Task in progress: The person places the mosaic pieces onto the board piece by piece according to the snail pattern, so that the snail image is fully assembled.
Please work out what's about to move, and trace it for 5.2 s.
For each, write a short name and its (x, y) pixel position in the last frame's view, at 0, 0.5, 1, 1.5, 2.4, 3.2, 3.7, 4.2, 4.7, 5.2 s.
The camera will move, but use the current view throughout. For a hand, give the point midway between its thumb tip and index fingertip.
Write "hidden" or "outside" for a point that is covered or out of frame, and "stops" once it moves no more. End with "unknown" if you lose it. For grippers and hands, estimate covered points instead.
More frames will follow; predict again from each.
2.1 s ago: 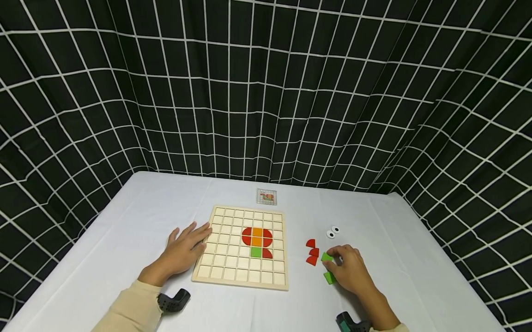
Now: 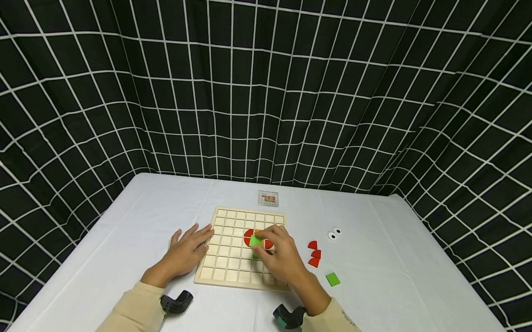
green square tile: (255, 243) (249, 246) (248, 250) stops
right hand: (259, 243) (252, 247) (250, 250) (250, 252) (253, 249) (295, 234) (313, 233) (312, 242) (313, 245) (314, 247)

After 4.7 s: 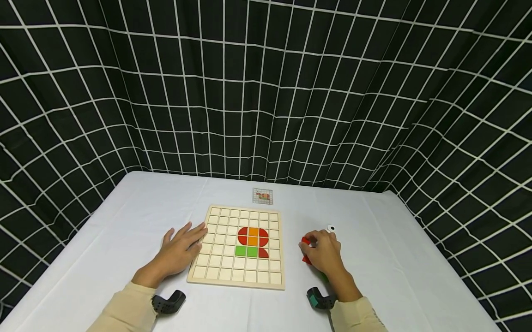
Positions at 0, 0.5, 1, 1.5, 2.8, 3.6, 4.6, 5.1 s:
red quarter-circle tile: (306, 241) (305, 241) (300, 234) (283, 232) (228, 245) (230, 248) stops
right hand: (307, 242) (309, 244) (305, 236) (287, 232) (231, 246) (232, 249) (255, 240) (292, 239)

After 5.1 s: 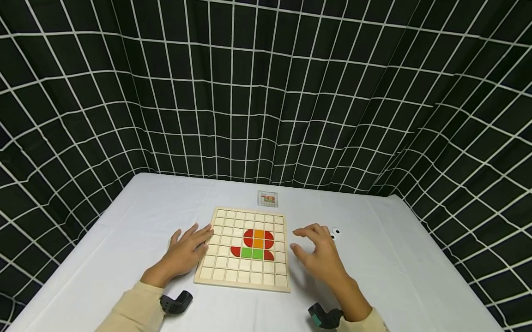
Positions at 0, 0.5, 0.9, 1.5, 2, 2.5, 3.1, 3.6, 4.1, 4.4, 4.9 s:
green square tile: (332, 279) (332, 279) (332, 279) (331, 272) (329, 271) (324, 258) (299, 242) (268, 234) (244, 230) (238, 231) (236, 238)
right hand: (297, 241) (327, 253) (330, 266) (327, 270) (334, 273) (328, 260) (302, 245) (270, 236) (247, 231) (240, 233) (240, 238)

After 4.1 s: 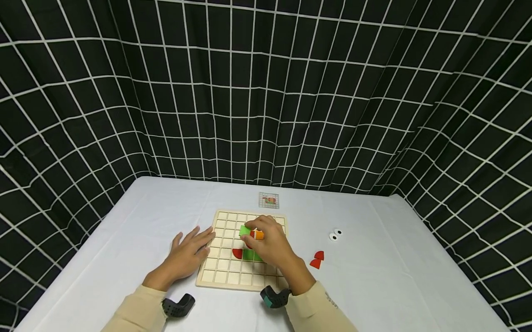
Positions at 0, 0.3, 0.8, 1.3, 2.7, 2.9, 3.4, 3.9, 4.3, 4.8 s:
green square tile: (245, 231) (239, 233) (238, 240) stops
right hand: (248, 233) (242, 234) (241, 240) (240, 242) (275, 223) (286, 222) (315, 228) (327, 243) (323, 255) (322, 254)

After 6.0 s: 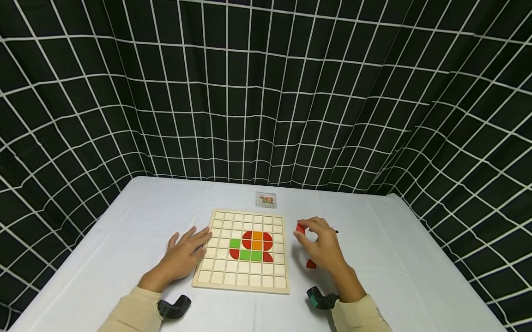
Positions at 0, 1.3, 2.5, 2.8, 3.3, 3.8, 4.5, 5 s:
red quarter-circle tile: (300, 229) (240, 219) (235, 232) stops
right hand: (301, 229) (241, 217) (237, 231) (239, 231) (242, 225) (261, 223) (305, 234) (315, 247)

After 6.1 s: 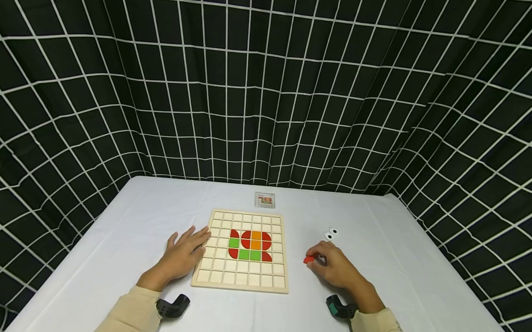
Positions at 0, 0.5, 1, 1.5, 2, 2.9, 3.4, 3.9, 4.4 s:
red quarter-circle tile: (308, 260) (307, 247) (289, 232) (264, 225) (236, 221) (225, 231) stops
right hand: (312, 261) (312, 249) (293, 235) (268, 226) (240, 222) (229, 230) (229, 232) (229, 229) (245, 213)

